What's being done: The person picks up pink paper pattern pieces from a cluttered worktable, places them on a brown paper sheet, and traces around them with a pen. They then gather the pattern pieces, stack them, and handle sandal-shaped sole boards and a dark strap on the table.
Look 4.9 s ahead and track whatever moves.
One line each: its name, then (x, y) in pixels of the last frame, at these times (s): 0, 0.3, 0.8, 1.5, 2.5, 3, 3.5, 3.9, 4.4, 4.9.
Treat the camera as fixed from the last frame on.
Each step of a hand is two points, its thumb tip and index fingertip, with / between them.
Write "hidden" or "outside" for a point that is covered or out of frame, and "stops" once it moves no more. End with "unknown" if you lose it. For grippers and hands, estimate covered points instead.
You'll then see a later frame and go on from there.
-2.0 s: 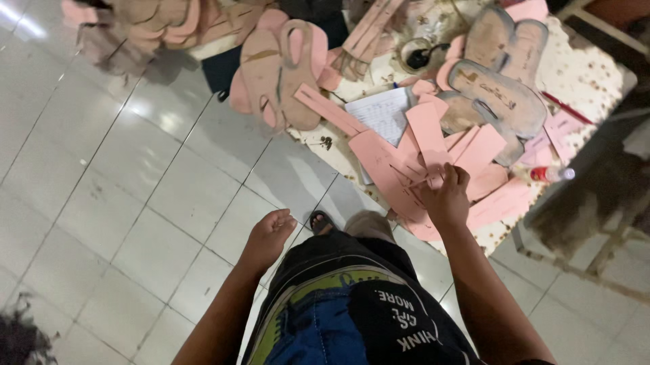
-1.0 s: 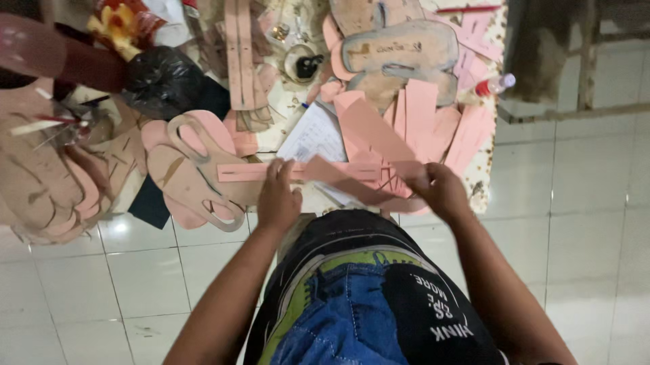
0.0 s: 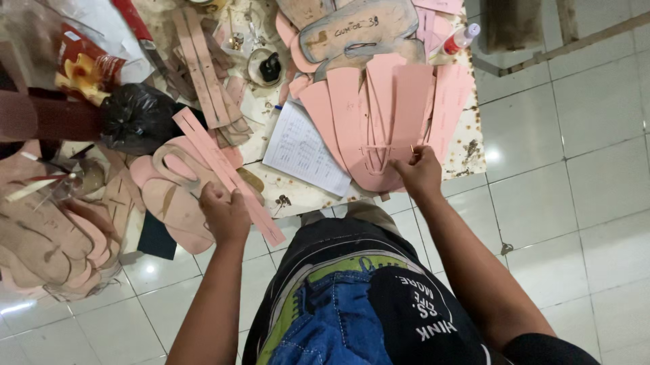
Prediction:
long pink paper strip: (227, 176) (220, 160) (220, 160) (220, 160) (220, 160) (220, 160) (220, 160) (220, 160) (220, 160) hidden
U-shaped pink pattern piece: (380, 132) (412, 130) hidden hidden hidden hidden hidden hidden hidden hidden
stack of pink U-shaped patterns: (350, 127) (350, 127) (390, 104) (296, 142) (287, 157) (289, 150) (290, 137) stops
small notched pink pattern piece: hidden hidden hidden (410, 118) (421, 120) (426, 153) (438, 145) (417, 156) (485, 170) outside
small pink pattern piece: hidden hidden hidden hidden (425, 121) (426, 146) stops
left hand: (234, 190)/(211, 184) (313, 166)/(306, 156) (353, 143)/(332, 140) (255, 201)/(256, 195) (260, 194)/(251, 189) (266, 187)/(241, 177) (343, 177)/(341, 169) (402, 163)/(404, 162) (473, 162)/(476, 168) outside
right hand: (391, 160)/(412, 153) (427, 149)/(457, 137) (404, 160)/(413, 149) (431, 151)/(431, 145) (418, 131)/(422, 132) (433, 171)/(427, 171) (450, 159)/(446, 159) (432, 180)/(426, 176) (496, 209)/(488, 200) outside

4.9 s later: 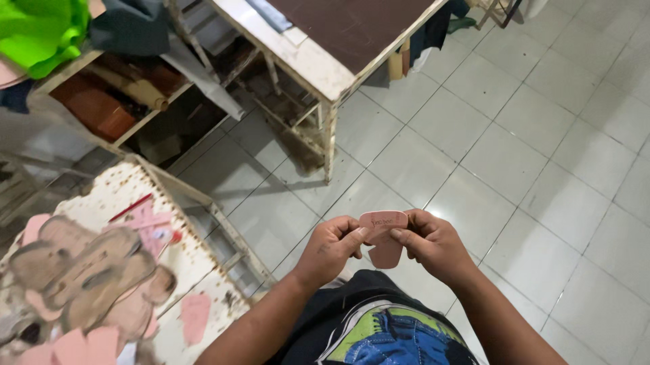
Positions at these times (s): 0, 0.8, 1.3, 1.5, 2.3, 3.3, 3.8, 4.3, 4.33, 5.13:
small notched pink pattern piece: (384, 236) (454, 93) (408, 51) (390, 51) (338, 40) (282, 41) (295, 36) (296, 39) (296, 40) (294, 31)
left hand: (365, 232)/(369, 236) (353, 92)/(338, 78) (347, 97)/(330, 86) (347, 101)/(330, 91) (312, 61)/(305, 51) (285, 48)/(278, 35) (290, 47)/(270, 34) (289, 49)/(269, 38) (289, 49)/(269, 37) (300, 48)/(278, 26)
right hand: (395, 232)/(392, 227) (473, 81)/(470, 76) (416, 34)/(411, 36) (397, 33)/(392, 36) (340, 19)/(338, 22) (292, 33)/(281, 23) (294, 16)/(293, 15) (296, 18)/(297, 18) (297, 18)/(297, 17) (320, 22)/(306, 13)

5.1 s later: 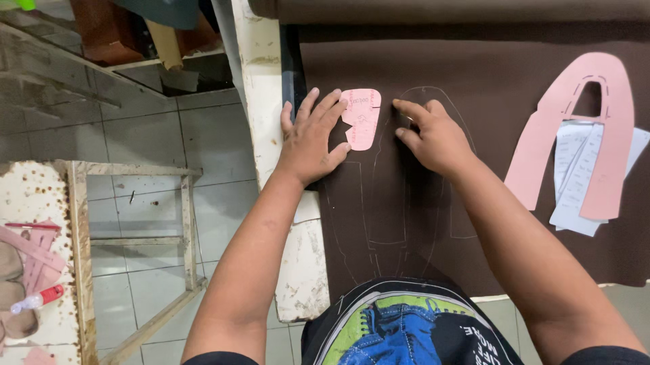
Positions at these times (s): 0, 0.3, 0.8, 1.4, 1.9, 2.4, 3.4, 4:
left hand: (347, 150)/(343, 102) (347, 150)/(344, 106) (348, 152)/(345, 109) (336, 141)/(346, 109) (339, 140)/(347, 112) (333, 139)/(347, 112) (355, 157)/(348, 111) (359, 157)/(350, 113)
right hand: (400, 134)/(398, 103) (390, 131)/(387, 100) (397, 128)/(385, 102) (397, 132)/(387, 105) stops

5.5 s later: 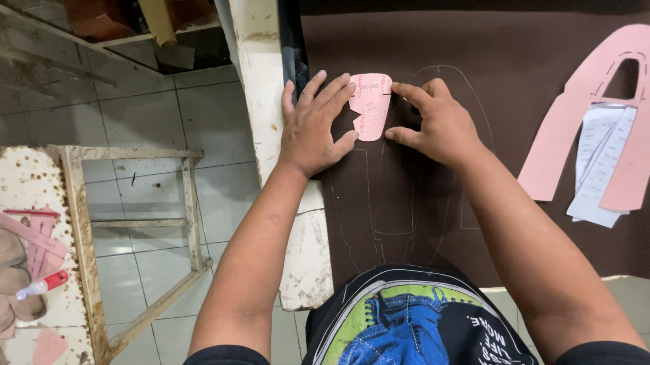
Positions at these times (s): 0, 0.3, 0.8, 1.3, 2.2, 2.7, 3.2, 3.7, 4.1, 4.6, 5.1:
left hand: (354, 137)/(352, 86) (354, 136)/(353, 85) (354, 139)/(353, 86) (357, 137)/(354, 89) (357, 136)/(354, 88) (357, 134)/(354, 87) (356, 135)/(354, 89) (370, 138)/(370, 128) (381, 157)/(376, 122) (393, 163)/(386, 144) (399, 150)/(377, 128)
right hand: (389, 138)/(396, 86) (388, 142)/(395, 86) (383, 142)/(397, 86) (386, 144)/(398, 87) (386, 143)/(398, 86) (383, 139)/(396, 84) (398, 127)/(398, 87) (387, 131)/(399, 84) (406, 96)/(406, 79) (364, 119)/(368, 117) (365, 107)/(367, 104)

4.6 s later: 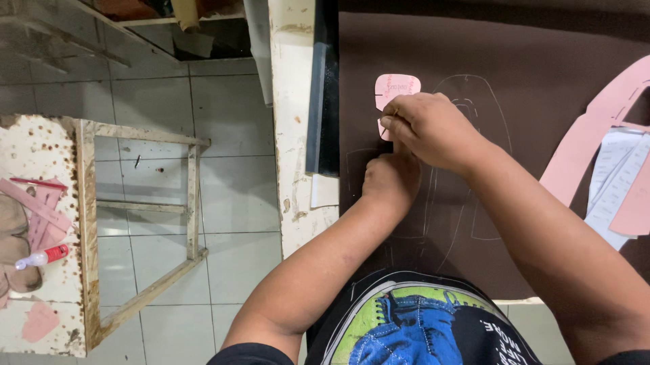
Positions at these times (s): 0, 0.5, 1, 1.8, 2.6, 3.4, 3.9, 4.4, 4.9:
left hand: (403, 169)/(398, 150) (411, 156)/(391, 133) (407, 161)/(396, 121) (403, 149)/(401, 130) (393, 120)/(401, 106) (386, 126)/(398, 103) (385, 124)/(395, 109) (386, 127)/(393, 111) (386, 127)/(385, 117)
right hand: (383, 121)/(387, 119) (386, 109)/(387, 107) (393, 103)/(394, 102) (389, 85)/(391, 84) (395, 63)/(397, 59) (433, 87)/(439, 86) (426, 91)/(430, 90) (430, 100)/(435, 98) (413, 139)/(417, 136)

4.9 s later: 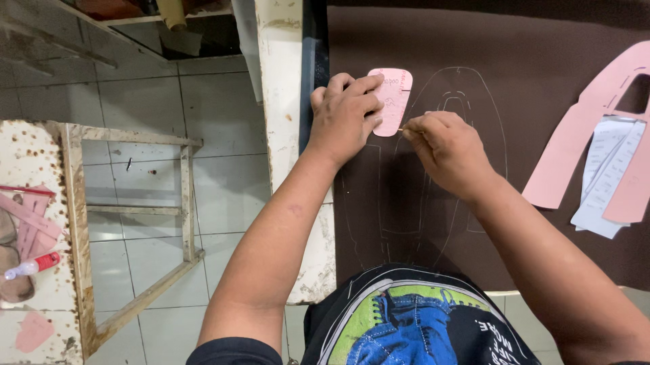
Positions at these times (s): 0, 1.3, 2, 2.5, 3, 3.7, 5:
small notched pink pattern piece: (391, 100) (387, 101) (501, 169) (477, 235) (440, 228) stops
left hand: (379, 122)/(378, 112) (374, 117)/(366, 73) (352, 89)/(354, 56) (372, 154)/(377, 140) (415, 258)/(419, 235) (409, 248)/(417, 229) (417, 252)/(417, 232)
right hand: (406, 134)/(410, 131) (414, 82)/(413, 66) (541, 192)/(532, 193) (491, 260)/(497, 253) (453, 242)/(458, 239) (457, 245)/(452, 220) (455, 250)/(453, 223)

